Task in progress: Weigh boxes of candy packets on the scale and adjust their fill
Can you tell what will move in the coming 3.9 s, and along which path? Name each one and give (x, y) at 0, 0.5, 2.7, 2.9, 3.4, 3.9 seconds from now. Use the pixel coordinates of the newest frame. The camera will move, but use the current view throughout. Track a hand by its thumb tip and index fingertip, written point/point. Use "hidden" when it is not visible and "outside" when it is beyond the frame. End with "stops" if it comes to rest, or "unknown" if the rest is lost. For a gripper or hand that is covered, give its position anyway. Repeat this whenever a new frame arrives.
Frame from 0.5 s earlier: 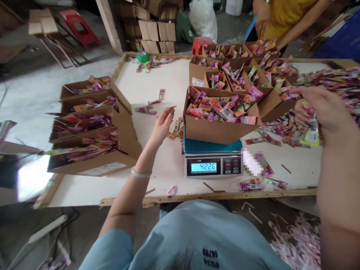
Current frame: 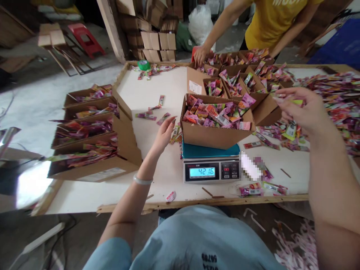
pink candy packet: hidden hidden hidden (271, 108) (245, 101) (227, 94)
right hand: (270, 105)/(272, 96) (206, 117)/(209, 112) (274, 125)/(276, 119) (269, 111)/(269, 102) (249, 103)/(246, 94) (228, 96)/(227, 92)

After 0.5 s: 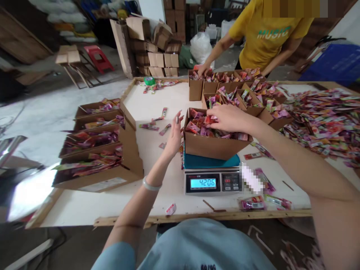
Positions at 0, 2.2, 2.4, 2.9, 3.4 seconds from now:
pink candy packet: hidden hidden (268, 121) (243, 115) (227, 109)
right hand: (208, 128)/(211, 124) (273, 136)/(274, 131) (267, 124)/(266, 116) (248, 117)/(244, 109) (228, 111)/(227, 107)

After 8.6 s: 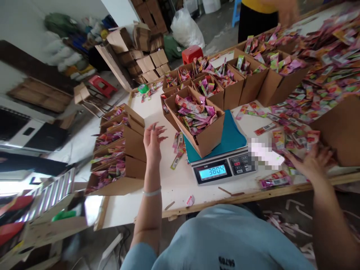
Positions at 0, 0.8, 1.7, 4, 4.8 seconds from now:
open cardboard candy box: (196, 121) (196, 121) (196, 121) (112, 203) (111, 174)
open cardboard candy box: (168, 107) (168, 107) (168, 107) (168, 107) (154, 153)
bunch of orange and red candy packets: hidden (297, 127) (194, 59) hidden hidden
left hand: (155, 128)/(155, 125) (153, 135)/(152, 134) (151, 163)/(152, 159) (122, 207)/(143, 179) (149, 161)/(160, 157)
right hand: (282, 151)/(310, 138) (288, 131)/(295, 130) (199, 86)/(194, 82) (129, 162)/(130, 159) (150, 154)/(150, 155)

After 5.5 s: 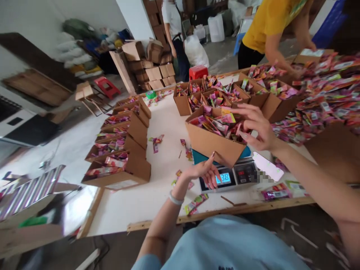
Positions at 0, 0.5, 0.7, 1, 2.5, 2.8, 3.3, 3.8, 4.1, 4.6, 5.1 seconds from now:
bunch of orange, pink and green candy packets: hidden hidden hidden hidden (202, 120) (207, 113) (303, 63) (286, 114) hidden hidden hidden
bunch of pink candy packets: hidden hidden hidden hidden hidden hidden hidden hidden hidden (206, 116) (237, 88)
left hand: (215, 153)/(220, 182) (158, 140)/(162, 149) (162, 140)/(165, 144) (164, 142)/(166, 142) (188, 116)/(189, 111) (180, 114)/(184, 110) (173, 117)/(175, 111) (172, 123)/(174, 117) (180, 120)/(182, 113) (182, 121)/(186, 115) (174, 127)/(177, 120)
right hand: (239, 136)/(245, 137) (267, 128)/(272, 123) (269, 138)/(275, 135) (267, 128)/(273, 126) (216, 129)/(212, 127) (218, 119)/(220, 116) (293, 73)/(313, 64) (285, 119)/(293, 105) (222, 128)/(213, 118) (218, 124)/(218, 123) (235, 99)/(241, 95)

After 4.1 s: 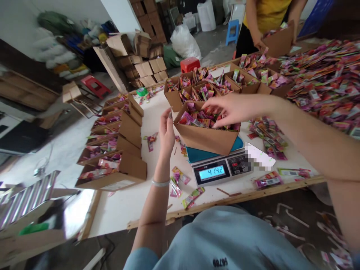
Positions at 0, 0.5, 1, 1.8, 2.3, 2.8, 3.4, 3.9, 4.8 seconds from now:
open cardboard candy box: (207, 130) (207, 130) (207, 130) (207, 130) (207, 130) (207, 130) (151, 182) (143, 181) (126, 178)
bunch of pink candy packets: hidden (196, 110) (223, 79) (307, 92) (299, 98) (287, 111) hidden hidden hidden
left hand: (169, 116)/(171, 109) (171, 117)/(176, 111) (164, 124)/(167, 116) (163, 159)/(162, 155) (181, 163)/(170, 155) (176, 159)/(176, 154) (138, 205)/(133, 200) unknown
right hand: (212, 121)/(203, 112) (208, 118)/(209, 117) (221, 91)/(228, 87) (309, 98)/(324, 95) (297, 107)/(312, 103) (273, 113)/(286, 101) (156, 203)/(147, 176) (180, 166)/(177, 145) outside

